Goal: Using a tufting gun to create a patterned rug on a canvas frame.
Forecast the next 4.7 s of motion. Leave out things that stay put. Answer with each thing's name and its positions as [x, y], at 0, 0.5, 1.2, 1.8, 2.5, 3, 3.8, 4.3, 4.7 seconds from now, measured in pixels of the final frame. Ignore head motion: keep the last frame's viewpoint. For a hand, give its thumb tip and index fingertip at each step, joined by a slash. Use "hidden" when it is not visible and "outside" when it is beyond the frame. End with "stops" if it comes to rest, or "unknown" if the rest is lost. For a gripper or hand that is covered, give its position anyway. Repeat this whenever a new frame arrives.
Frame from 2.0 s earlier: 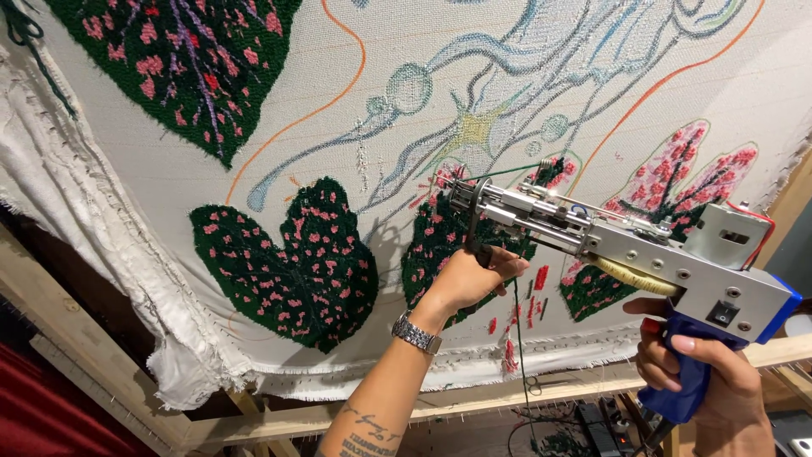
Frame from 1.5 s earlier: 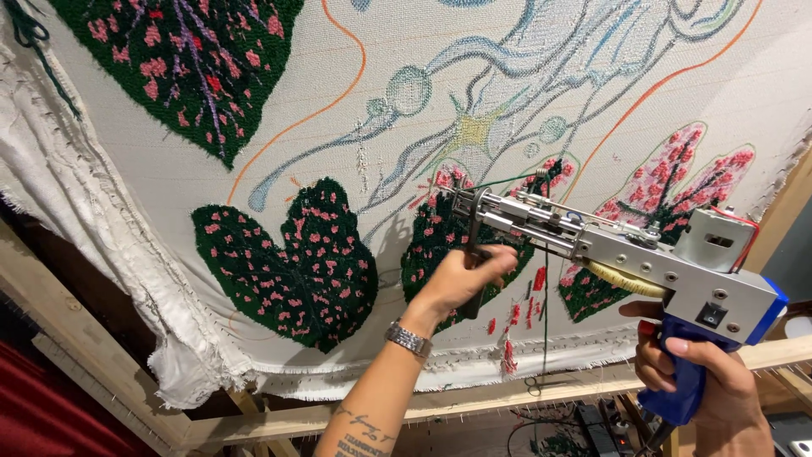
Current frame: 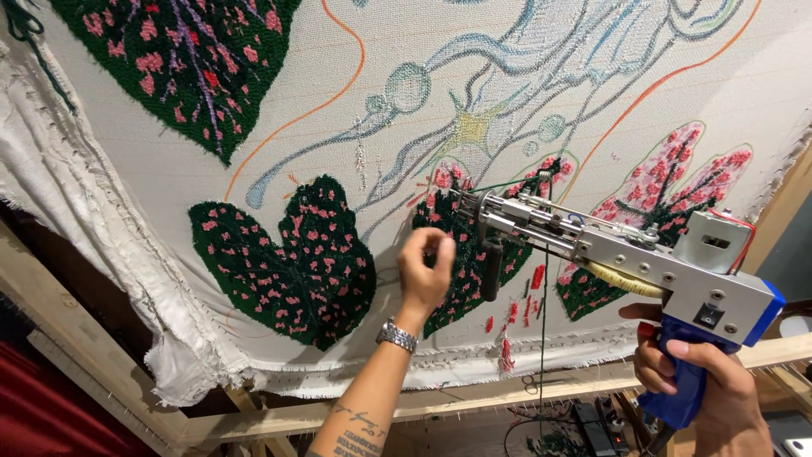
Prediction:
silver and blue tufting gun: [641, 264] [617, 264] [626, 263] [624, 262] [595, 258] [586, 259] [532, 261] [543, 258] [552, 252]
dark green yarn strand: [543, 311] [517, 318] [517, 323] [510, 325] [498, 326] [495, 325] [488, 323] [496, 321] [508, 314]
left hand: [445, 238]/[439, 239] [516, 271]/[520, 270] [520, 271]/[523, 285] [504, 295]/[517, 290] [506, 286]/[502, 291] [507, 282]/[490, 292] [475, 253]/[474, 258] [474, 256]/[467, 254] [478, 248]/[470, 244]
right hand: [678, 346]/[635, 331] [663, 337]/[620, 319] [674, 341]/[619, 318] [673, 338]/[621, 315] [633, 329]/[600, 312] [625, 330]/[584, 307] [540, 321]/[539, 317] [558, 323]/[542, 314] [563, 317]/[546, 308]

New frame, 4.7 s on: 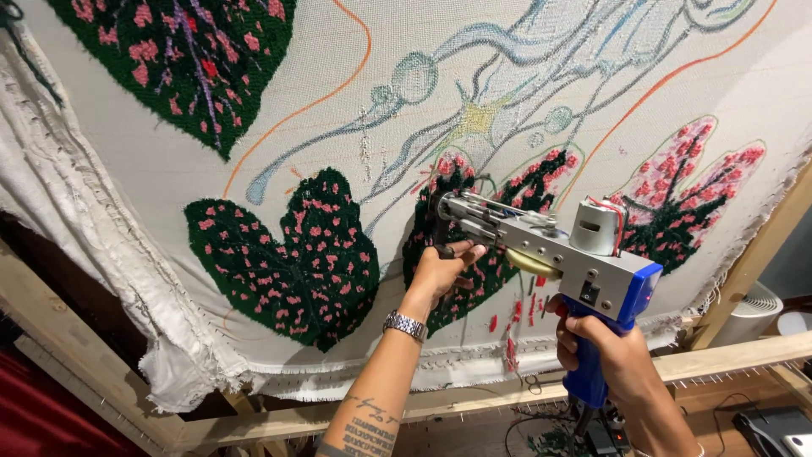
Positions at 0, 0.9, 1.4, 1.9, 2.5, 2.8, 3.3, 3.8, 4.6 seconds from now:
silver and blue tufting gun: [558, 254] [624, 262] [628, 258] [613, 258] [597, 258] [576, 248] [550, 249] [558, 240] [631, 275]
dark green yarn strand: [513, 317] [523, 324] [514, 325] [508, 326] [507, 326] [508, 324] [504, 319] [543, 317] [545, 330]
left hand: [482, 250]/[472, 245] [527, 272]/[539, 267] [513, 282]/[525, 280] [500, 292]/[514, 291] [515, 282]/[508, 290] [506, 267]/[505, 268] [486, 249]/[487, 253] [493, 242]/[493, 241] [521, 281]/[536, 261]
right hand: [572, 322]/[554, 312] [673, 342]/[635, 317] [679, 339]/[645, 307] [660, 338]/[634, 317] [638, 328]/[623, 326] [609, 319]/[588, 312] [570, 313]/[552, 304] [580, 309]/[557, 298] [669, 345]/[643, 327]

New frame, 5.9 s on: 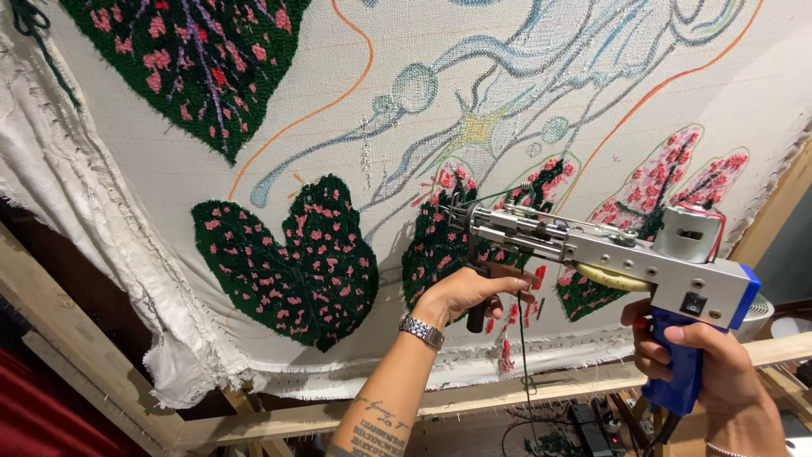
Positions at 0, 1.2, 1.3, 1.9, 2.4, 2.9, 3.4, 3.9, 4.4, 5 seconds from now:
silver and blue tufting gun: [628, 261] [600, 260] [602, 260] [610, 260] [608, 259] [595, 260] [591, 257] [566, 252] [552, 244] [557, 241]
dark green yarn strand: [521, 330] [501, 330] [506, 330] [509, 330] [510, 330] [498, 331] [503, 328] [500, 317] [496, 311] [546, 314]
left hand: [520, 287]/[532, 283] [496, 291]/[509, 292] [498, 289]/[514, 289] [502, 279]/[520, 281] [501, 286]/[519, 286] [501, 291]/[501, 296] [507, 281]/[504, 291] [499, 262]/[502, 265] [491, 254]/[495, 253] [491, 250]/[496, 245]
right hand: [676, 333]/[641, 317] [644, 323]/[610, 310] [648, 324]/[605, 312] [657, 326]/[611, 319] [657, 324]/[615, 300] [639, 322]/[606, 317] [631, 322]/[596, 311] [596, 317]/[564, 296] [582, 305]/[560, 287] [588, 304]/[563, 285]

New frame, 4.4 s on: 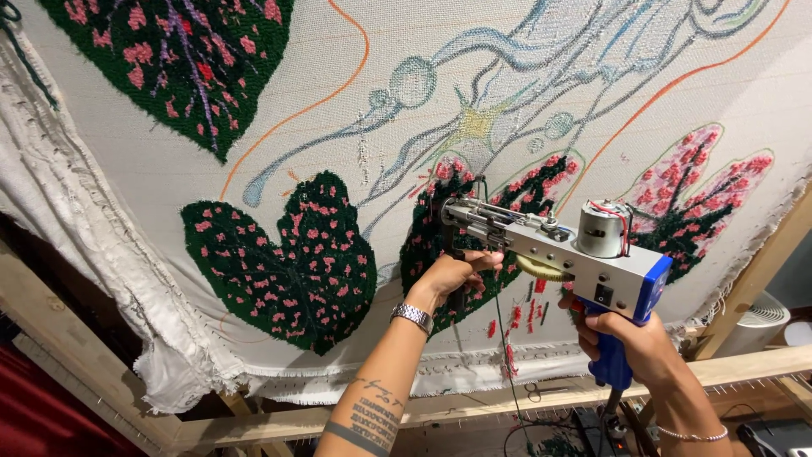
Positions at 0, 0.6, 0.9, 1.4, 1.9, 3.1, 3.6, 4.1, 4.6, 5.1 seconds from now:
silver and blue tufting gun: [562, 251] [567, 248] [594, 258] [636, 269] [647, 270] [645, 283] [643, 281] [638, 285] stops
dark green yarn strand: [501, 320] [555, 325] [562, 321] [555, 334] [561, 326] [559, 332] [563, 331] [555, 336] stops
left hand: [496, 260]/[501, 258] [496, 255]/[502, 250] [515, 265]/[519, 256] [516, 286]/[536, 273] [516, 282]/[524, 270] [434, 231]/[424, 230] [437, 254]/[427, 256] [432, 239]/[423, 242] [427, 231]/[423, 232] [425, 249]/[420, 257]
right hand: [594, 318]/[570, 297] [601, 317]/[573, 295] [638, 331]/[609, 318] [698, 346]/[652, 312] [709, 352]/[656, 314] [705, 372]/[653, 329] [704, 369]/[650, 327] [701, 376]/[642, 350] [704, 381]/[647, 356] [703, 382]/[644, 357]

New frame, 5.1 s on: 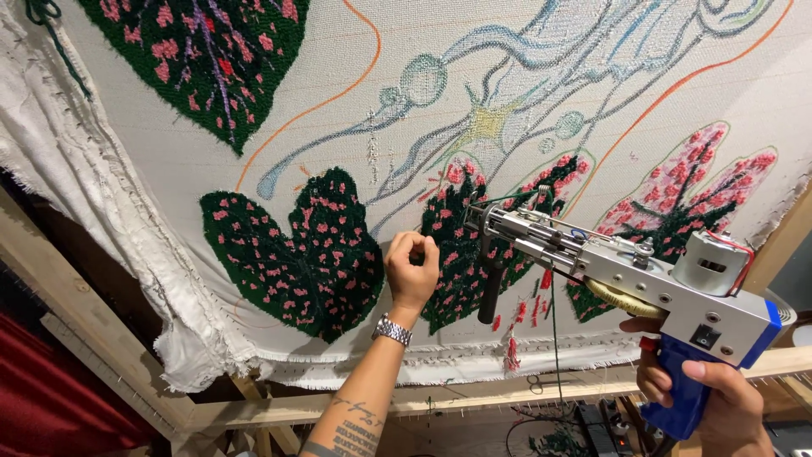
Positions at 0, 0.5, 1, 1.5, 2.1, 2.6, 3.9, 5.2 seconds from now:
silver and blue tufting gun: [638, 282] [642, 289] [620, 311] [633, 315] [616, 329] [476, 209] [477, 238] [572, 230]
dark green yarn strand: [554, 328] [544, 343] [512, 364] [518, 377] [509, 384] [532, 361] [679, 137] [460, 349]
left hand: [431, 238]/[426, 245] [528, 303]/[528, 298] [505, 319]/[518, 317] [513, 333]/[528, 327] [493, 334]/[512, 340] [388, 272]/[402, 267] [388, 289]/[405, 290] [468, 270]/[477, 271]
right hand: [698, 369]/[642, 345] [717, 361]/[660, 342] [676, 369]/[643, 355] [677, 365]/[641, 364] [731, 391]/[619, 370] [624, 420]/[644, 442] unknown

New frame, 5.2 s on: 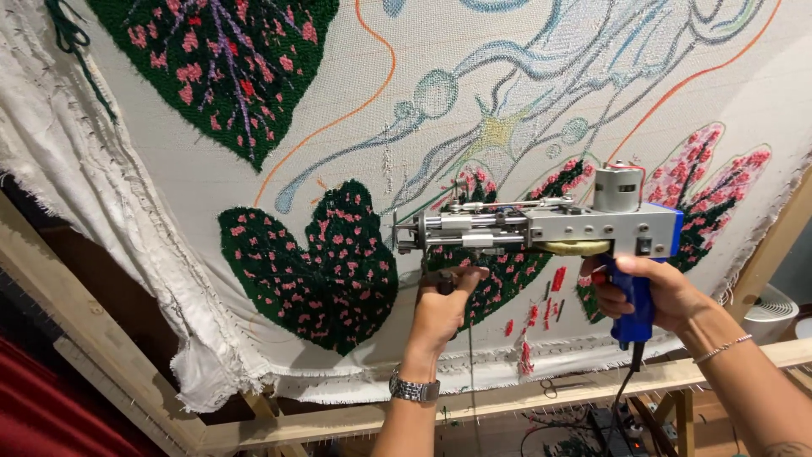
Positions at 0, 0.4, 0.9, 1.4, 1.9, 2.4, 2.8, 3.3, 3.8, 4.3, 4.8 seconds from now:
silver and blue tufting gun: [571, 230] [606, 239] [619, 267] [611, 264] [598, 262] [554, 250] [560, 256] [568, 249] [627, 266] [643, 259] [618, 267]
dark green yarn strand: [471, 349] [494, 353] [505, 346] [502, 344] [498, 341] [499, 329] [501, 327] [509, 326] [543, 329] [524, 328] [521, 336]
left hand: [474, 273]/[483, 274] [499, 284]/[501, 281] [516, 277]/[513, 296] [511, 271]/[507, 285] [505, 267]/[501, 274] [489, 249]/[484, 258] [493, 251]/[486, 255] [496, 246]/[487, 246] [528, 274]/[532, 260] [525, 278]/[531, 278] [519, 288]/[528, 289]
right hand: [624, 262]/[590, 280] [659, 279]/[626, 294] [649, 324]/[634, 317] [638, 321]/[621, 313] [621, 319]/[616, 316] [570, 304]/[569, 299] [574, 310]/[573, 309] [583, 301]/[581, 301] [655, 326]/[642, 320] [672, 323]/[645, 307] [647, 325]/[626, 313]

